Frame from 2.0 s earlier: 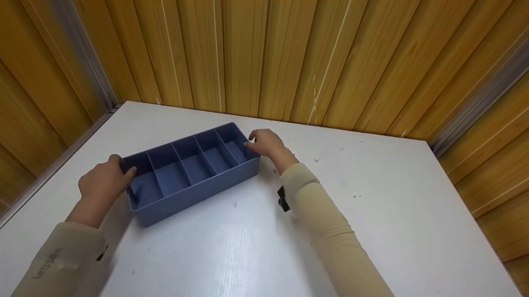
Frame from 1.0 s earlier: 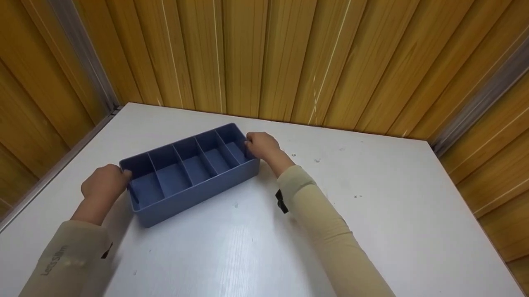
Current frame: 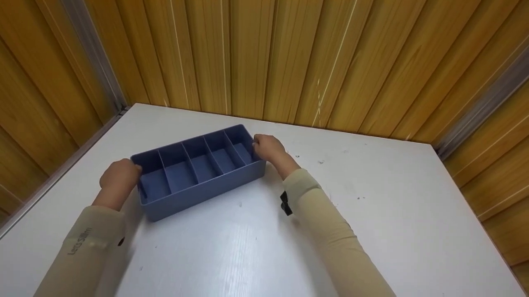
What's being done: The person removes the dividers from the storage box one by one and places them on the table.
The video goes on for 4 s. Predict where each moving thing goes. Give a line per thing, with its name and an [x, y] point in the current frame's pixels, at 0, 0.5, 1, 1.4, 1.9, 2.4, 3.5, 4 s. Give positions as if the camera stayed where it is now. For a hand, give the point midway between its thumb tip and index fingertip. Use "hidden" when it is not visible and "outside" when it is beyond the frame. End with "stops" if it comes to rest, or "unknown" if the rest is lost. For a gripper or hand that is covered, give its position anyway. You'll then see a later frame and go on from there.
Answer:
blue storage box: [200, 172] [203, 171] [205, 170] [209, 169] [213, 167] [219, 167] [230, 165] [242, 165]
blue plastic divider: [233, 150] [236, 151] [240, 152] [244, 153] [248, 154] [254, 156] [264, 157] [276, 157]
left hand: [138, 174] [142, 171] [145, 168] [150, 166] [157, 163] [164, 159] [177, 154] [189, 153]
right hand: [259, 147] [263, 150] [266, 152] [270, 154] [274, 156] [280, 159] [292, 159] [303, 162]

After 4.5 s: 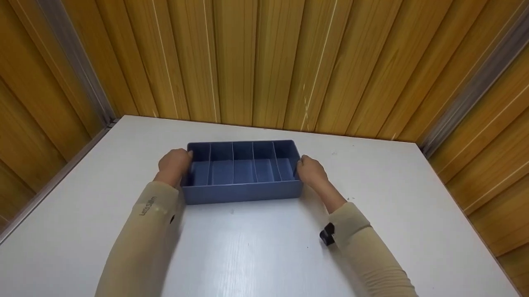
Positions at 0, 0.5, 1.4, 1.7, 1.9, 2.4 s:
blue storage box: [243, 172] [251, 171] [265, 169] [267, 169] [269, 169] [272, 169]
blue plastic divider: [276, 163] [284, 162] [298, 164] [301, 164] [302, 164] [305, 165]
left hand: [191, 160] [201, 161] [216, 159] [218, 157] [220, 157] [223, 155]
right hand: [304, 164] [313, 166] [327, 168] [330, 168] [333, 166] [335, 168]

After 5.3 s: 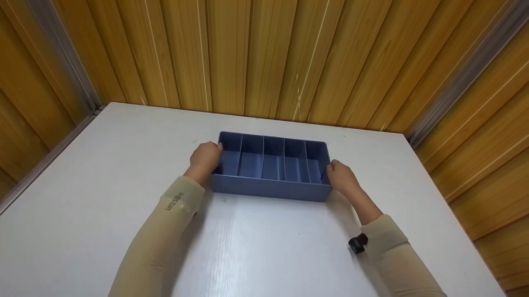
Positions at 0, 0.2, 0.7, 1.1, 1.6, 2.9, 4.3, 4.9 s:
right hand: [333, 170] [333, 171] [333, 171] [332, 172] [330, 159] [313, 165] stops

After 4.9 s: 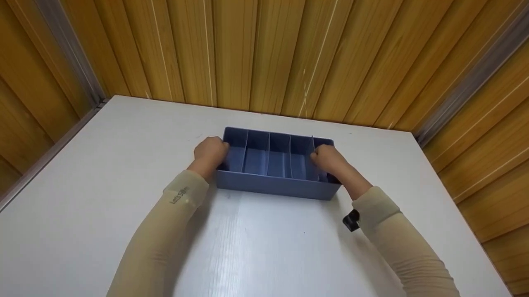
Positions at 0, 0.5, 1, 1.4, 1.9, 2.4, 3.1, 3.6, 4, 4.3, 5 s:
right hand: [320, 161] [320, 160] [321, 159] [321, 158] [322, 154] [324, 152] [328, 150] [328, 148] stops

